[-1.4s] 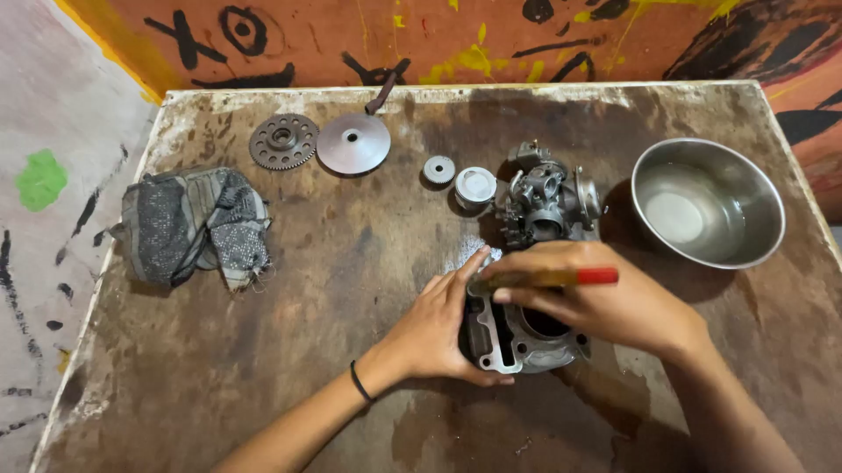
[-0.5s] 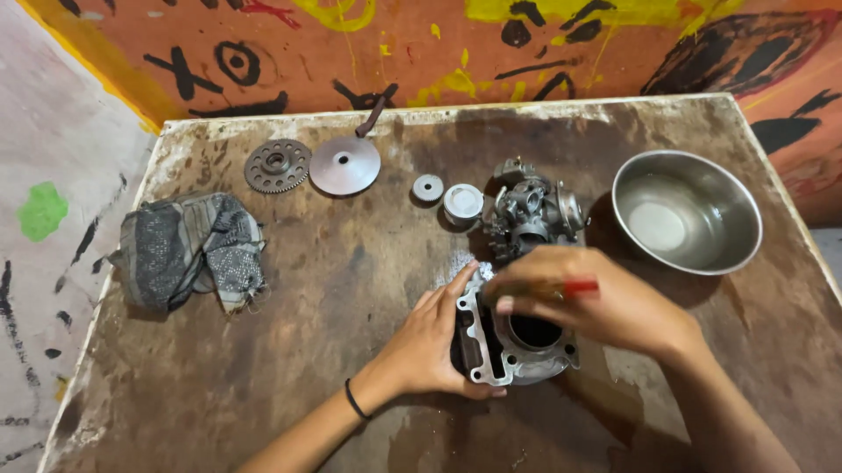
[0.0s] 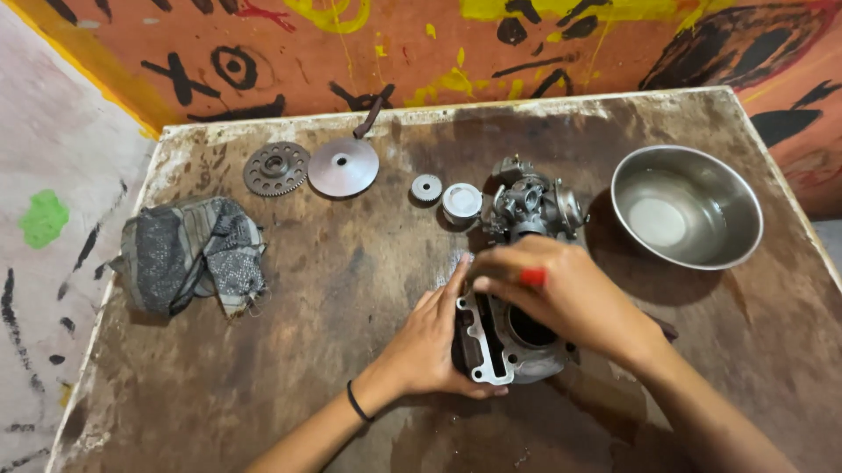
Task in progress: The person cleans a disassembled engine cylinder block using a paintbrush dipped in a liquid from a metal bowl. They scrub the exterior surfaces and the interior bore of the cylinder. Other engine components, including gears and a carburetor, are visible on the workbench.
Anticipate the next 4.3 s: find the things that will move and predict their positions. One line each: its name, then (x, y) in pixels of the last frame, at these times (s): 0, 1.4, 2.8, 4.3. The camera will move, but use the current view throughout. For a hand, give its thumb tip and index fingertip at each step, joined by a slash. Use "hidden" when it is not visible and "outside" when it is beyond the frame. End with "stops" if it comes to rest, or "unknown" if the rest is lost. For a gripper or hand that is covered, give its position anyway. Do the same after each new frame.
wooden paintbrush with red-tipped handle: (507, 276) (519, 323) (625, 352) (616, 258)
right hand: (486, 289)/(483, 266) (487, 354)/(469, 328) (564, 362)/(572, 358) (561, 236)/(570, 242)

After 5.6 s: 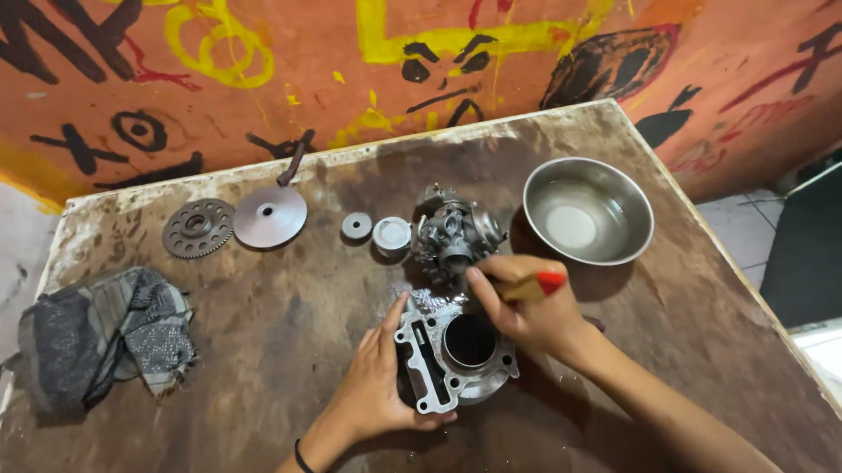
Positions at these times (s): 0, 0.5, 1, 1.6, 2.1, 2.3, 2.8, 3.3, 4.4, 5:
wooden paintbrush with red-tipped handle: (516, 288) (556, 298) (533, 268) (529, 254) (524, 251) (532, 258) (514, 249) (513, 245) (605, 199) (605, 185)
right hand: (471, 275)/(480, 278) (503, 286)/(507, 290) (486, 278)/(505, 285) (488, 275)/(508, 283) (486, 266)/(508, 276) (488, 263)/(502, 271) (481, 267)/(502, 276) (485, 277)/(505, 283) (568, 216)/(579, 211) (564, 214)/(572, 209)

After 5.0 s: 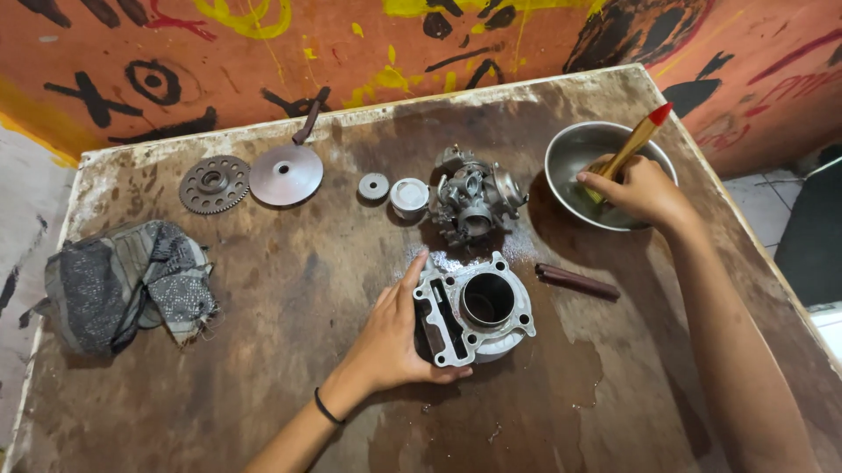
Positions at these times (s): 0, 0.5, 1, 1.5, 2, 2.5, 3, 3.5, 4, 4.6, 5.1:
wooden paintbrush with red-tipped handle: (628, 151) (620, 155) (649, 128) (778, 6) (649, 151) (513, 230) (477, 266) (476, 270) (468, 280) (481, 290) (483, 304)
right hand: (583, 180)/(591, 176) (586, 173)/(595, 158) (601, 159)/(595, 152) (753, 7)/(737, 1) (595, 164)/(595, 145) (468, 260)/(471, 248) (428, 269)/(447, 285) (416, 272)/(430, 296) (411, 289)/(426, 306) (419, 301)/(440, 322) (424, 333)/(451, 352)

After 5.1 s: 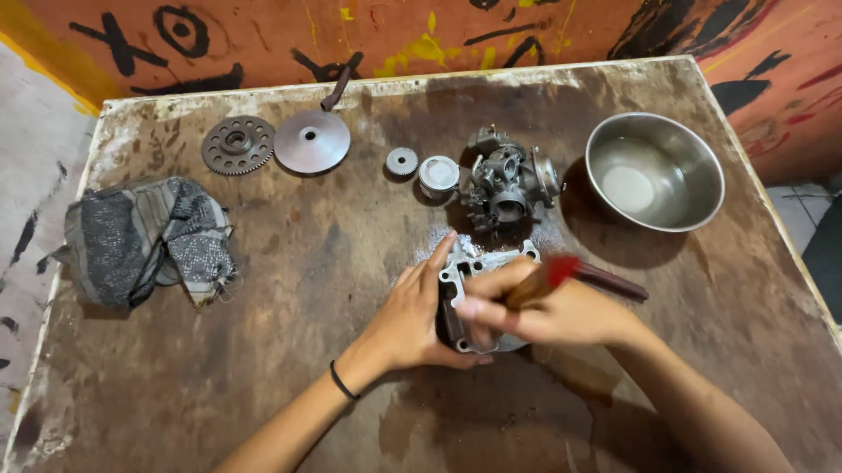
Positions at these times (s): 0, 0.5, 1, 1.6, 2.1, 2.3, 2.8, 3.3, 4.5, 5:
wooden paintbrush with red-tipped handle: (526, 290) (531, 256) (526, 258) (550, 338) (540, 265) (545, 276) (538, 258) (548, 282) (546, 271) (546, 283)
right hand: (462, 314)/(487, 337) (468, 263)/(478, 285) (468, 260)/(478, 260) (492, 321)/(488, 305) (491, 281)/(484, 275) (500, 301)/(489, 294) (491, 286)/(482, 273) (497, 311)/(490, 300) (481, 291)/(477, 273) (495, 309)/(489, 294)

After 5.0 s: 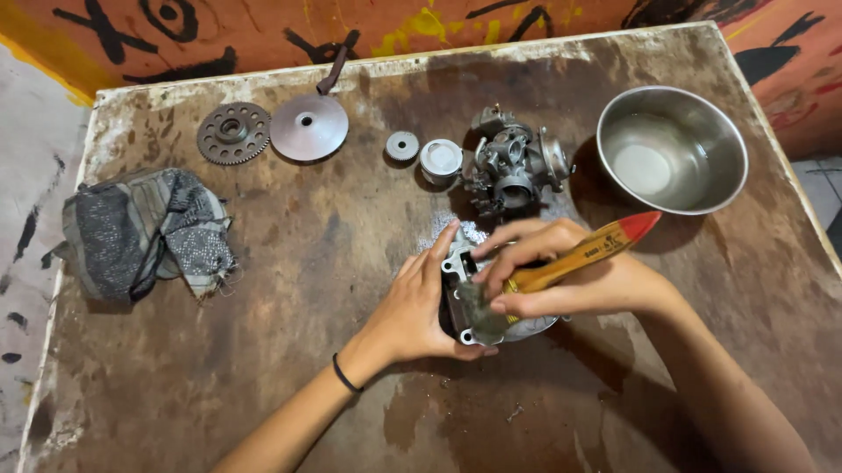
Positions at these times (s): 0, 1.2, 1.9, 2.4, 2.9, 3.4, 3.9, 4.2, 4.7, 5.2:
wooden paintbrush with red-tipped handle: (555, 271) (556, 272) (557, 262) (561, 268) (559, 266) (558, 260) (562, 274) (573, 287) (609, 259) (637, 267)
right hand: (501, 298)/(495, 283) (485, 299)/(482, 280) (491, 291)/(488, 280) (492, 289)/(494, 277) (493, 297)/(494, 284) (491, 282)/(491, 268) (503, 306)/(496, 292) (499, 307)/(499, 293) (524, 270)/(540, 260) (575, 294)/(552, 252)

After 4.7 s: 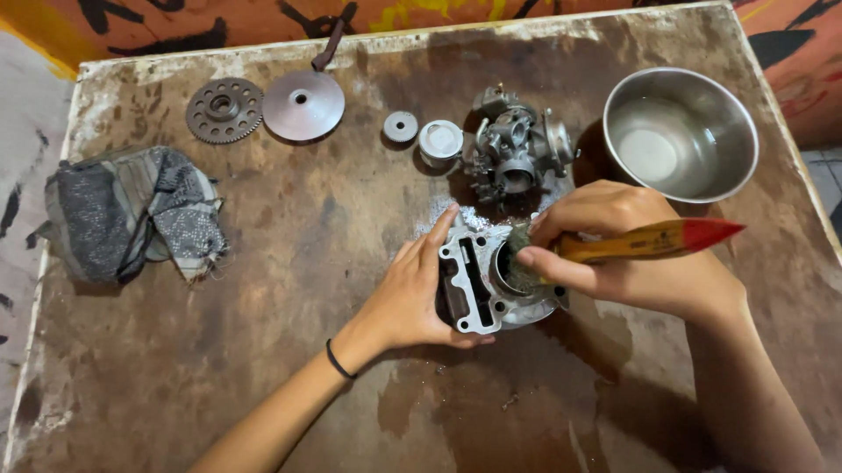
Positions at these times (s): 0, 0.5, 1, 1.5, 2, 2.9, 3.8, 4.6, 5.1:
wooden paintbrush with red-tipped handle: (616, 247) (645, 256) (727, 126) (719, 128) (776, 200) (620, 370) (594, 382) (595, 392) (600, 391)
left hand: (484, 346)/(449, 202) (485, 344)/(448, 205) (489, 347)/(448, 205) (501, 332)/(493, 250) (521, 445)/(540, 421) (468, 346)/(433, 216) (464, 338)/(441, 230) stops
right hand: (526, 257)/(543, 247) (578, 282)/(555, 239) (684, 125)/(692, 113) (672, 138)/(668, 124) (731, 186)/(731, 157) (595, 356)/(616, 313) (562, 371)/(577, 327) (568, 375)/(585, 329) (578, 379)/(593, 328)

